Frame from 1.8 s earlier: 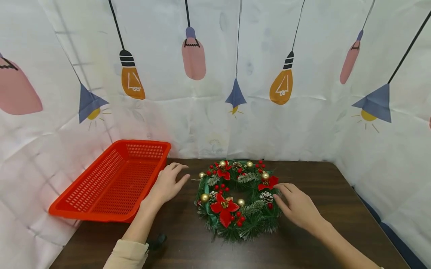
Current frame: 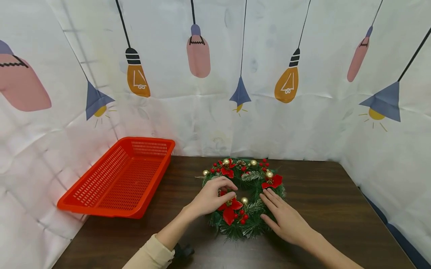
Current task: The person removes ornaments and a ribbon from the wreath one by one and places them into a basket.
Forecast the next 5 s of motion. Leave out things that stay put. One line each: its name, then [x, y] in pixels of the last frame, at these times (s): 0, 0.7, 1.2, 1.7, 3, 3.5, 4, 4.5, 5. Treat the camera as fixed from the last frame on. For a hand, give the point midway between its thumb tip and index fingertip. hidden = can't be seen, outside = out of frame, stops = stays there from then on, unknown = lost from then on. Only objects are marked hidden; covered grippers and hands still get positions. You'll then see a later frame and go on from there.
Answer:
small gold ball ornament: [244, 201] [244, 201] [245, 201] [245, 202] [245, 204] [244, 210] [241, 210] [234, 201] [218, 191]
left hand: [230, 195] [239, 199] [242, 203] [241, 204] [242, 207] [241, 213] [238, 213] [230, 205] [213, 194]

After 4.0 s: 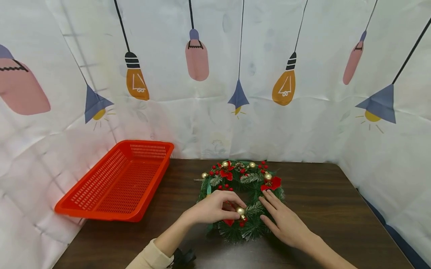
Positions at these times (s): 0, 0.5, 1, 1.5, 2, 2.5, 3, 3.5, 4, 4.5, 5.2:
small gold ball ornament: [240, 211] [233, 203] [216, 193] [200, 185] [186, 178] [174, 173] [162, 169] [151, 168] [143, 169] [141, 173] [150, 179]
left hand: [237, 215] [229, 207] [212, 196] [195, 188] [180, 181] [167, 175] [155, 170] [143, 168] [135, 169] [132, 173] [133, 174]

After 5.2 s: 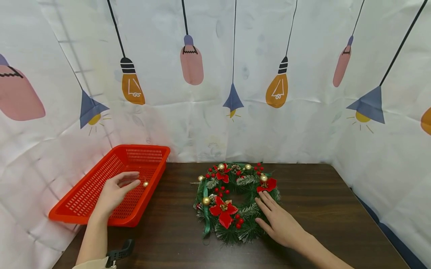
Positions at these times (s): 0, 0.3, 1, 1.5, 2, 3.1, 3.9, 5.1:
small gold ball ornament: [206, 201] [206, 201] [206, 201] [206, 201] [206, 201] [207, 202] [209, 196] [213, 190]
left hand: [129, 178] [134, 178] [150, 180] [169, 186] [186, 194] [203, 205] [204, 199] [208, 193]

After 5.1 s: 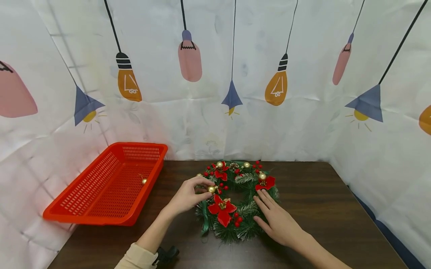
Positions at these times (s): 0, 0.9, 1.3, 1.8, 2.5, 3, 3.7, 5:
small gold ball ornament: [211, 189] [214, 190] [215, 190] [216, 190] [221, 191] [224, 191] [222, 188] [192, 174]
left hand: [207, 192] [210, 193] [211, 193] [211, 194] [217, 195] [220, 195] [218, 191] [185, 176]

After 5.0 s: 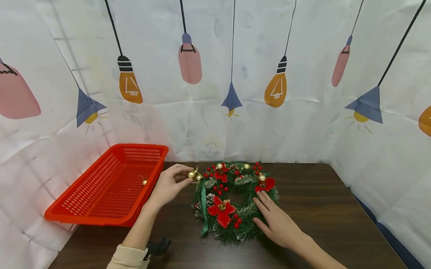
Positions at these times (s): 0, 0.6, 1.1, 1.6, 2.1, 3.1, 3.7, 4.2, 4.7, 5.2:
small gold ball ornament: [191, 175] [176, 170] [164, 170] [151, 172] [140, 176] [140, 174] [136, 178] [134, 206] hidden hidden
left hand: [185, 177] [170, 172] [158, 171] [144, 173] [132, 176] [132, 174] [123, 176] [133, 175] [148, 174] [167, 175]

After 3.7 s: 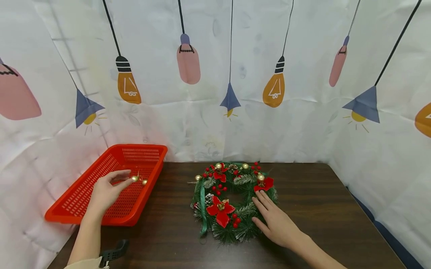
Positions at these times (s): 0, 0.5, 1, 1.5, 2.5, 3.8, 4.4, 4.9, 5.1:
small gold ball ornament: [135, 179] [133, 207] hidden hidden hidden hidden hidden hidden hidden
left hand: [122, 176] [132, 176] [147, 174] [165, 175] [187, 178] [191, 177] [188, 174] stops

